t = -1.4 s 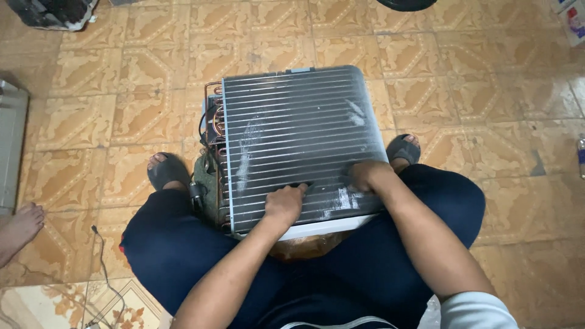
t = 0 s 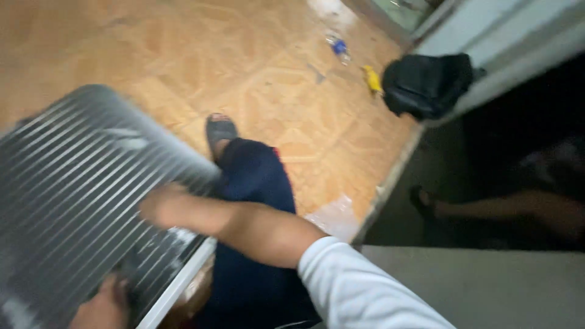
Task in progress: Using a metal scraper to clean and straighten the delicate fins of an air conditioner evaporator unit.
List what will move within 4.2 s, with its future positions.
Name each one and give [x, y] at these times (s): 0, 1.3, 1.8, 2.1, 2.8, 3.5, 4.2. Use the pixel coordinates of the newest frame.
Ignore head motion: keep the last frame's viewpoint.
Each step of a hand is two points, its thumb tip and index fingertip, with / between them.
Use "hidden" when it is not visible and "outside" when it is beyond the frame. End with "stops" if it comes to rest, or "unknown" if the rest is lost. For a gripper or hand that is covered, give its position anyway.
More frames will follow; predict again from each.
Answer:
flat grey metal scraper: [127, 270] [120, 270] [130, 266] [132, 265] [133, 266] [137, 267] [138, 263]
left hand: [119, 285]/[112, 278] [109, 295]/[108, 285] [119, 282]/[113, 275] [120, 280]/[115, 275] [122, 279]/[120, 276] [126, 281]/[123, 279] [129, 280]/[126, 276]
right hand: [149, 212]/[149, 210] [137, 225]/[140, 226] [142, 222]/[146, 223] [145, 222]/[149, 222] [146, 219]/[152, 221] [148, 217]/[156, 218] [151, 217]/[157, 220]

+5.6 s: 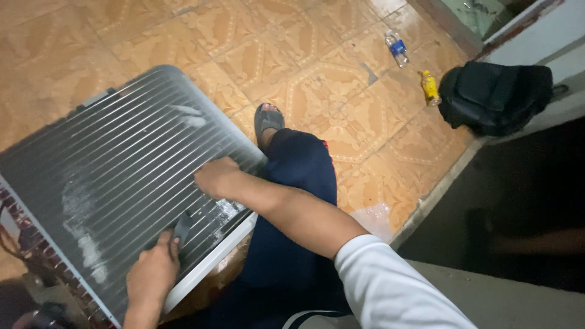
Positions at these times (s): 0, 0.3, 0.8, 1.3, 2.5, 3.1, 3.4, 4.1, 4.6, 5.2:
left hand: [172, 244]/[170, 237] [176, 239]/[173, 232] [183, 242]/[184, 233] [184, 244]/[185, 239] [185, 247]/[183, 242] [187, 256]/[184, 239] [185, 257]/[183, 238] [184, 242]/[184, 235] [183, 244]/[182, 236] [181, 246]/[181, 234]
right hand: [209, 185]/[213, 187] [216, 194]/[225, 188] [227, 188]/[230, 190] [227, 184]/[231, 187] [231, 190]/[235, 191] [231, 188]/[232, 187] [235, 185]/[240, 181] [242, 173]/[244, 168] [238, 181]/[247, 178] [237, 182]/[243, 178]

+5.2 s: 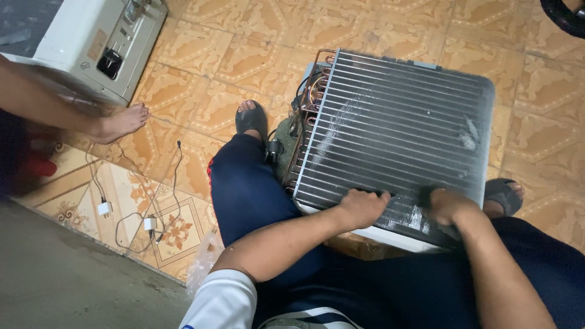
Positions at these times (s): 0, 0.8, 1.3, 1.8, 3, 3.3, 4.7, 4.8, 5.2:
flat grey metal scraper: [391, 200] [391, 200] [392, 199] [390, 200] [387, 199] [386, 200] [361, 200] [365, 201] [369, 205]
left hand: [372, 207]/[378, 201] [369, 207]/[381, 199] [369, 207]/[381, 199] [368, 208]/[378, 199] [365, 206]/[376, 198] [364, 208]/[374, 199] [350, 203]/[345, 197] [355, 204]/[349, 197] [352, 208]/[356, 199]
right hand: [433, 213]/[440, 215] [435, 211]/[439, 217] [434, 209]/[436, 211] [433, 210]/[438, 214] [435, 218]/[438, 219] [434, 215]/[439, 222] [393, 188]/[397, 190] [394, 192]/[399, 193] [390, 203]/[395, 201]

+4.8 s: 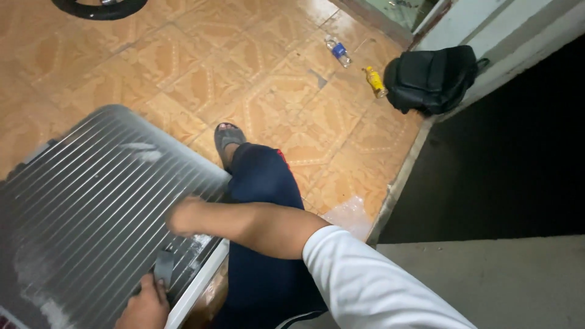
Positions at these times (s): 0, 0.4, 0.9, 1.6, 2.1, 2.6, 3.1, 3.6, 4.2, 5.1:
flat grey metal scraper: [164, 268] [161, 275] [162, 276] [176, 252] [180, 251] [182, 252] stops
left hand: [158, 284]/[151, 283] [151, 300]/[148, 286] [153, 300]/[154, 281] [175, 265]/[181, 263] [179, 262]/[185, 262] [180, 264]/[184, 262] [180, 264]/[187, 262] [178, 266]/[183, 261] [177, 266]/[181, 260] [184, 260]/[191, 259]
right hand: [187, 215]/[191, 210] [195, 224]/[197, 218] [198, 225]/[207, 225] [199, 226]/[201, 231] [196, 227]/[199, 228] [197, 228]/[202, 230] [198, 228]/[203, 229] [198, 228]/[204, 230] [202, 228]/[206, 230] [202, 232]/[210, 238]

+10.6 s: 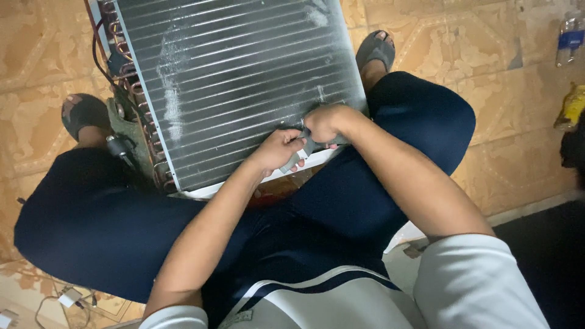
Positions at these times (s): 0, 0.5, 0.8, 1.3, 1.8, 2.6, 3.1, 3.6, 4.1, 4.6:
flat grey metal scraper: [305, 144] [299, 126] [302, 130] [301, 127] [303, 129] [301, 124] stops
left hand: [304, 142]/[310, 143] [294, 135]/[297, 139] [296, 137]/[300, 141] [296, 135]/[298, 138] [296, 137]/[299, 141] [295, 133]/[299, 136] stops
right hand: [319, 136]/[326, 140] [331, 121]/[335, 126] [331, 123]/[336, 131] [327, 124]/[332, 133] [324, 124]/[330, 134] [327, 118]/[332, 127] [322, 122]/[329, 130] stops

